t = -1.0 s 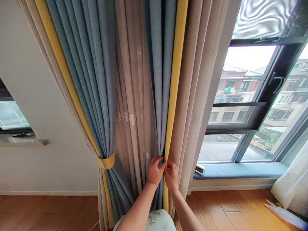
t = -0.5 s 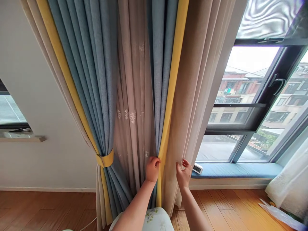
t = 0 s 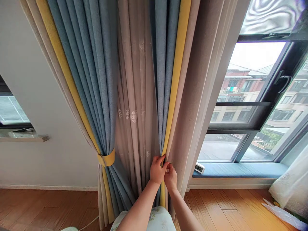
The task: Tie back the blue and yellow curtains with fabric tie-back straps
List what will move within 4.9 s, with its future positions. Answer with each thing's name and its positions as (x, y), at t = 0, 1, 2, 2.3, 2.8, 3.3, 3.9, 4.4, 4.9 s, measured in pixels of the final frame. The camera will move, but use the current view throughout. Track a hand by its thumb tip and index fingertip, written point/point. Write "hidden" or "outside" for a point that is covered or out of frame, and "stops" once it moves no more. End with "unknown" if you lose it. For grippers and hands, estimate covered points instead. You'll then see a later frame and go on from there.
blue, yellow and beige curtain: (173, 109) (174, 109) (175, 109) (176, 109) (181, 109) (209, 111) (212, 113) (234, 114) (201, 114)
left hand: (166, 162)/(165, 155) (160, 160)/(160, 157) (164, 162)/(165, 160) (165, 161)/(160, 154) (171, 162)/(173, 159) (199, 163)/(201, 161) (203, 165)/(201, 157) (193, 171)/(195, 168) (197, 164)/(190, 155)
right hand: (165, 166)/(165, 167) (176, 167)/(180, 164) (175, 170)/(174, 168) (181, 163)/(182, 161) (181, 161)/(179, 164) (195, 171)/(198, 161) (204, 163)/(205, 166) (222, 155)/(223, 160) (194, 174)/(191, 166)

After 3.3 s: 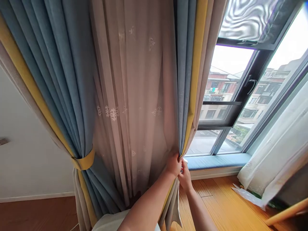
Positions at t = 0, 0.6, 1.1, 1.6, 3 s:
blue, yellow and beige curtain: (190, 109) (192, 111) (211, 111) (182, 112) (180, 113)
blue fabric tie-back strap: hidden hidden hidden outside (223, 178)
left hand: (180, 159)/(182, 157) (182, 161)/(181, 154) (174, 167)/(176, 164) (178, 160)/(172, 152) (172, 168)/(172, 157)
right hand: (177, 167)/(179, 156) (184, 158)/(185, 161) (200, 150)/(201, 154) (175, 170)/(173, 162) (227, 166)/(229, 161)

